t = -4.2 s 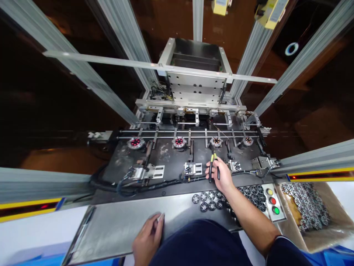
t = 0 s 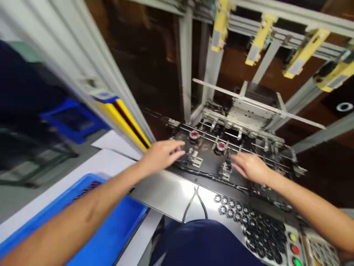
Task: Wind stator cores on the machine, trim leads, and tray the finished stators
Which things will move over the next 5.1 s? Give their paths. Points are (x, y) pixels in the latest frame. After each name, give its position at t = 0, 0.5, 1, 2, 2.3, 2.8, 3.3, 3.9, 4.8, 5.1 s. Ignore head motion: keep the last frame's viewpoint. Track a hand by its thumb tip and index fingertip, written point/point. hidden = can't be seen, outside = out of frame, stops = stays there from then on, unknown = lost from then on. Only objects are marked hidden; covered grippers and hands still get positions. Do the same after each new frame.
red-wound stator: (194, 135) (194, 135) (195, 135) (196, 135) (204, 131) (215, 192) (224, 213) (190, 190) (172, 190) (172, 190)
red-wound stator: (221, 146) (221, 146) (221, 146) (227, 142) (238, 165) (246, 204) (249, 218) (225, 204) (180, 194) (180, 194)
left hand: (185, 153)/(187, 146) (194, 140)/(195, 136) (193, 140)/(194, 138) (198, 137)/(197, 135) (205, 135)/(204, 136) (207, 196)/(209, 190) (217, 212)/(217, 198) (193, 195)/(181, 175) (208, 172)/(210, 162) (248, 161)/(254, 158)
right hand: (235, 165)/(232, 161) (225, 152)/(222, 145) (222, 152)/(220, 148) (225, 145)/(225, 147) (235, 170)/(234, 167) (241, 208)/(249, 209) (243, 221)/(257, 221) (220, 210)/(225, 201) (261, 204)/(258, 194) (296, 182)/(291, 174)

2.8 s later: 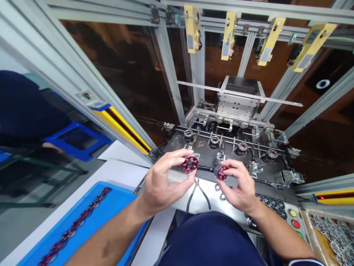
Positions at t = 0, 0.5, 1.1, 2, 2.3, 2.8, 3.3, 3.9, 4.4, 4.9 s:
red-wound stator: (190, 163) (196, 176) (181, 174) (172, 184) stops
red-wound stator: (222, 172) (226, 183) (213, 181) (180, 184) stops
copper-wound stator: (243, 146) (243, 146) (243, 146) (243, 146) (243, 146) (242, 146) (243, 146) (263, 152) (258, 156) (250, 159)
left hand: (190, 172)/(184, 161) (198, 182)/(187, 163) (185, 179)/(171, 163) (198, 159)/(198, 150) (238, 147)/(243, 143) (241, 149)/(242, 148) (241, 150)/(242, 148) (259, 158)/(262, 152) (253, 163)/(255, 152) (246, 167)/(242, 155)
right hand: (220, 178)/(222, 174) (223, 188)/(228, 181) (208, 187)/(210, 177) (249, 180)/(245, 172) (284, 158)/(279, 152) (270, 158)/(270, 154) (270, 157)/(269, 154) (269, 156)/(269, 153) (269, 154)/(270, 152) (271, 146)/(271, 146)

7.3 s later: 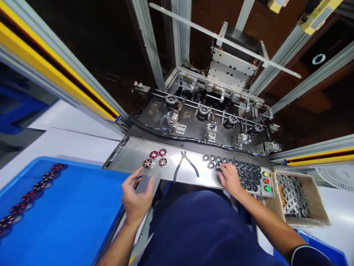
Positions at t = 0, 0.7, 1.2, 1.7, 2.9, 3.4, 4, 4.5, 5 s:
bare dark stator core: (211, 165) (208, 169) (206, 171) (172, 157) (167, 92) (168, 96) (171, 99) stops
left hand: (154, 177)/(138, 169) (205, 165)/(204, 165) (205, 163)/(206, 165) (166, 159)/(170, 146) (129, 155)/(132, 154) unknown
right hand: (219, 171)/(217, 168) (206, 175)/(206, 168) (205, 173)/(203, 169) (178, 160)/(173, 152) (164, 91)/(164, 93) (167, 100)/(166, 97) (171, 88)/(173, 89) (240, 169)/(237, 165) (230, 189)/(230, 187)

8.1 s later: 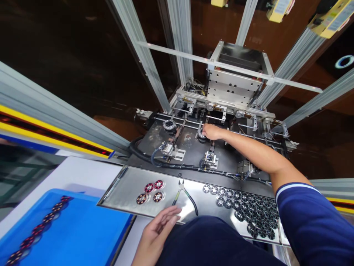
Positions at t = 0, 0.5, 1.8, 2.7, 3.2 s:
bare dark stator core: (252, 230) (252, 230) (243, 231) (209, 222) (184, 241)
left hand: (176, 216)/(178, 208) (181, 217)/(183, 207) (204, 198)/(199, 167) (196, 237)/(200, 223) (172, 252)/(182, 228)
right hand: (200, 136)/(201, 134) (200, 134)/(202, 131) (243, 237)/(241, 235) (207, 228)/(206, 224) (185, 264)/(181, 258)

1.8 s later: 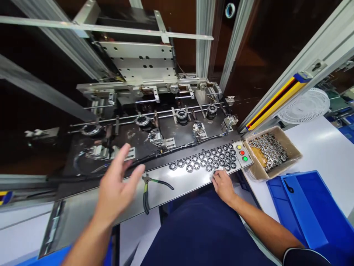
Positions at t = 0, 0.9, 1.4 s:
bare dark stator core: (214, 176) (178, 187) (124, 207)
left hand: (144, 165)/(127, 145) (157, 197)/(166, 189) (107, 211)/(126, 196)
right hand: (213, 179)/(212, 179) (178, 190)/(174, 187) (126, 211)/(119, 210)

